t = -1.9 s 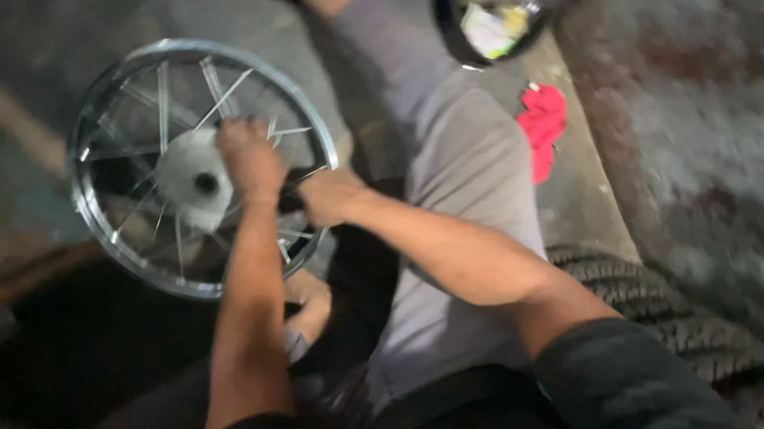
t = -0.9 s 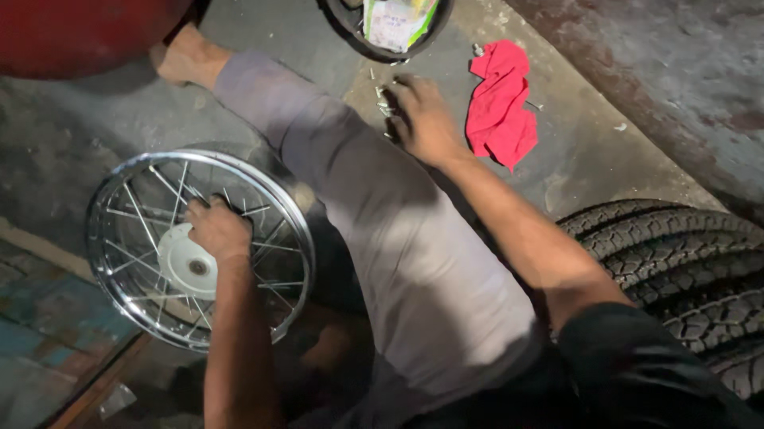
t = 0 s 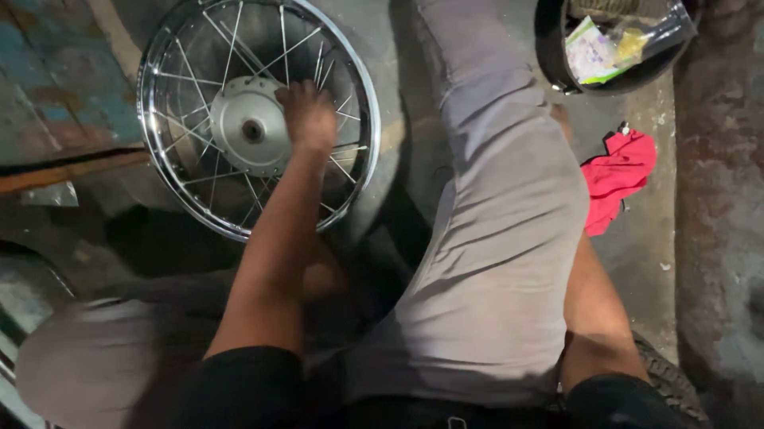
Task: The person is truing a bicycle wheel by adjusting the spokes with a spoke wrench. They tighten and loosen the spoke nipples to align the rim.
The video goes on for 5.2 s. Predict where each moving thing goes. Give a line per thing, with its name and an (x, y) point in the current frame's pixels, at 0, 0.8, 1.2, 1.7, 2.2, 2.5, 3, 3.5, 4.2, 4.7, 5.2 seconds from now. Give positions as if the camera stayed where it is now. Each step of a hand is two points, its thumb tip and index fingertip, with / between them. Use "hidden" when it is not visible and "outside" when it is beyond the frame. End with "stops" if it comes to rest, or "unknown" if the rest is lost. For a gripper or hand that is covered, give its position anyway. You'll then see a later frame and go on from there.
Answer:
small metal spoke nipple: hidden (677, 80) (397, 90) (374, 101) (369, 102) (368, 102) (365, 102) (370, 102) (383, 98) stops
left hand: (323, 107)/(319, 104) (344, 85)/(345, 73) (367, 105)/(367, 97) (369, 103)/(369, 98) (368, 105)/(370, 100) (370, 103)/(372, 99) (371, 103)/(371, 98) (371, 103)/(372, 99) (374, 97)/(373, 100) (374, 105)/(370, 95) (373, 103)/(371, 96)
right hand: (510, 119)/(516, 100) (714, 50)/(681, 58) (399, 84)/(391, 80) (375, 97)/(369, 92) (365, 99)/(362, 93) (367, 98)/(362, 93) (375, 93)/(366, 93) (378, 71)/(370, 86) (379, 69)/(378, 86) stops

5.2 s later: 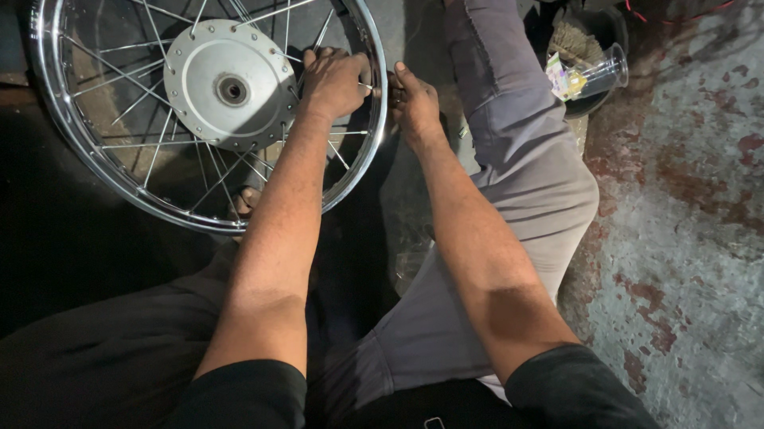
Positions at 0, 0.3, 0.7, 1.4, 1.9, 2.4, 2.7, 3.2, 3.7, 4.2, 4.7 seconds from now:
left hand: (365, 88)/(364, 81) (368, 92)/(365, 83) (365, 88)/(367, 85) (367, 83)/(361, 79) (363, 88)/(366, 82) (365, 81)/(359, 85) (368, 86)/(364, 81) (366, 93)/(365, 86) (369, 81)/(360, 84) (341, 52)/(345, 35) (348, 52)/(355, 40)
right hand: (397, 57)/(384, 74) (399, 56)/(386, 73) (395, 60)/(380, 76) (392, 59)/(383, 81) (393, 59)/(382, 79) (391, 63)/(381, 83) (391, 63)/(383, 83) (391, 61)/(383, 81) (390, 59)/(380, 83) (394, 73)/(387, 64) (382, 38)/(379, 25)

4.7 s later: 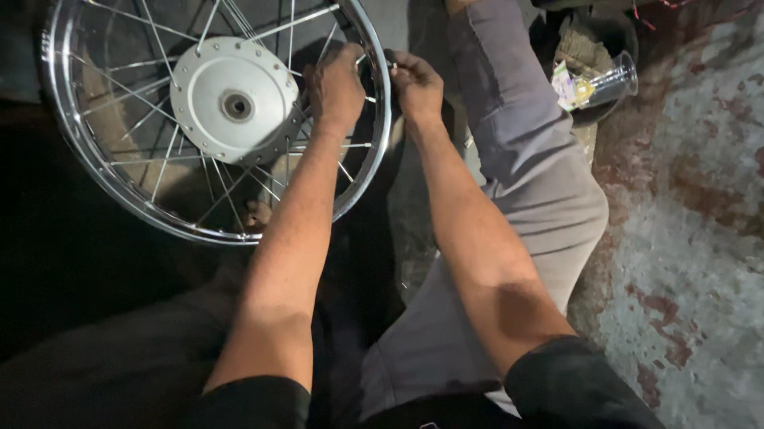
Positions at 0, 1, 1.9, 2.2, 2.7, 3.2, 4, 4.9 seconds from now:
small metal spoke nipple: (393, 67) (361, 55) (367, 51) (364, 54) (362, 55) (359, 57) hidden hidden
right hand: (386, 51)/(383, 38) (364, 23)/(362, 27) (403, 163)/(409, 152) (368, 175)/(377, 161) (368, 168)/(376, 156) stops

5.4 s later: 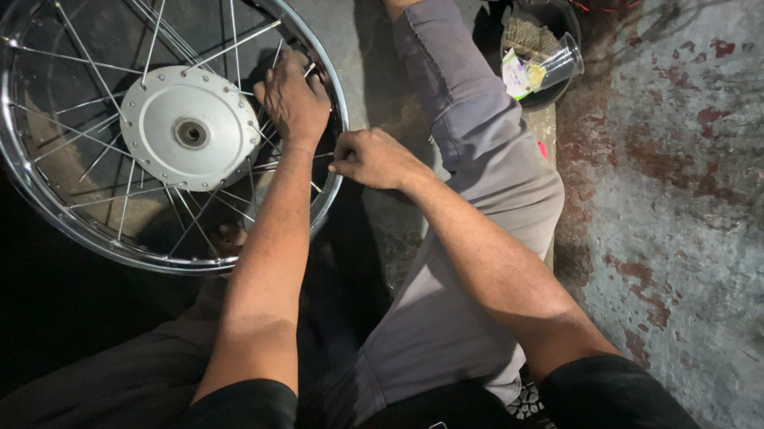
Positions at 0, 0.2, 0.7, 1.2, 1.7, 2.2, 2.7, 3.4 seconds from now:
left hand: (314, 79)/(305, 63) (311, 69)/(306, 63) (314, 75)/(303, 59) (316, 75)/(307, 62) (315, 76)/(307, 64) (314, 72)/(305, 60) (312, 74)/(304, 59) (295, 90)/(283, 77)
right hand: (333, 170)/(340, 160) (333, 170)/(340, 161) (333, 169)/(339, 159) (333, 169)/(340, 159) (332, 170)/(339, 159) (333, 170)/(340, 161) (336, 165)/(348, 138) (346, 130)/(362, 123)

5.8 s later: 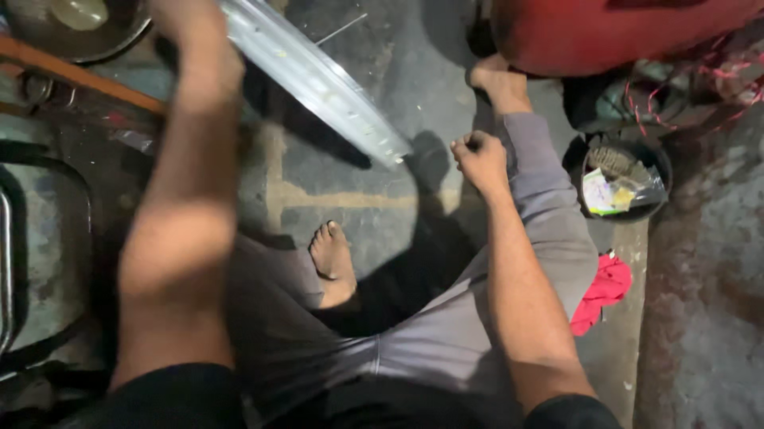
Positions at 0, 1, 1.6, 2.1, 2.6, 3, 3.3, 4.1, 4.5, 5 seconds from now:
chrome spoked wheel with silver hub: (313, 74) (312, 97) (318, 105) (347, 133) (354, 142) stops
left hand: outside (224, 41)/(210, 38) (254, 63)/(200, 52) (331, 206)/(347, 216) (360, 225)/(365, 227) (354, 206)/(361, 212) (374, 208)/(371, 211) (361, 181)/(351, 168) (364, 172)/(357, 162) (348, 165)/(335, 159)
right hand: (454, 143)/(459, 149) (456, 144)/(462, 152) (448, 149)/(452, 152) (455, 137)/(454, 147) (437, 163)/(444, 171) (431, 175)/(447, 165) (447, 193)/(456, 184) (443, 217)/(453, 209) stops

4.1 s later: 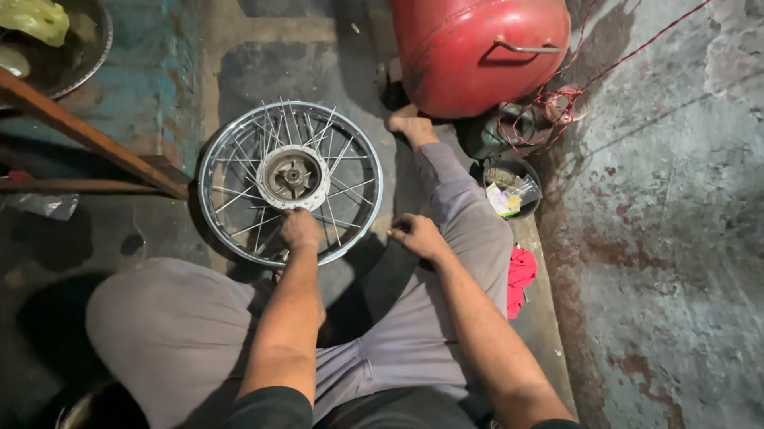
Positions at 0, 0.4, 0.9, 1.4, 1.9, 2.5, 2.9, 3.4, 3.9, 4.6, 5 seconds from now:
left hand: (306, 218)/(295, 207) (309, 209)/(300, 202) (293, 204)/(278, 202) (291, 206)/(283, 205) (281, 215)/(276, 213) (320, 215)/(319, 214) (315, 207)/(322, 205) (325, 208)/(327, 207) stops
right hand: (389, 233)/(396, 226) (389, 236)/(394, 228) (387, 239)/(394, 233) (387, 241)/(392, 234) (383, 242)/(387, 234) (381, 239)/(386, 233) (353, 207)/(356, 193) (352, 215)/(351, 203) (329, 160)/(332, 163) (348, 164)/(348, 167) (343, 225)/(347, 231)

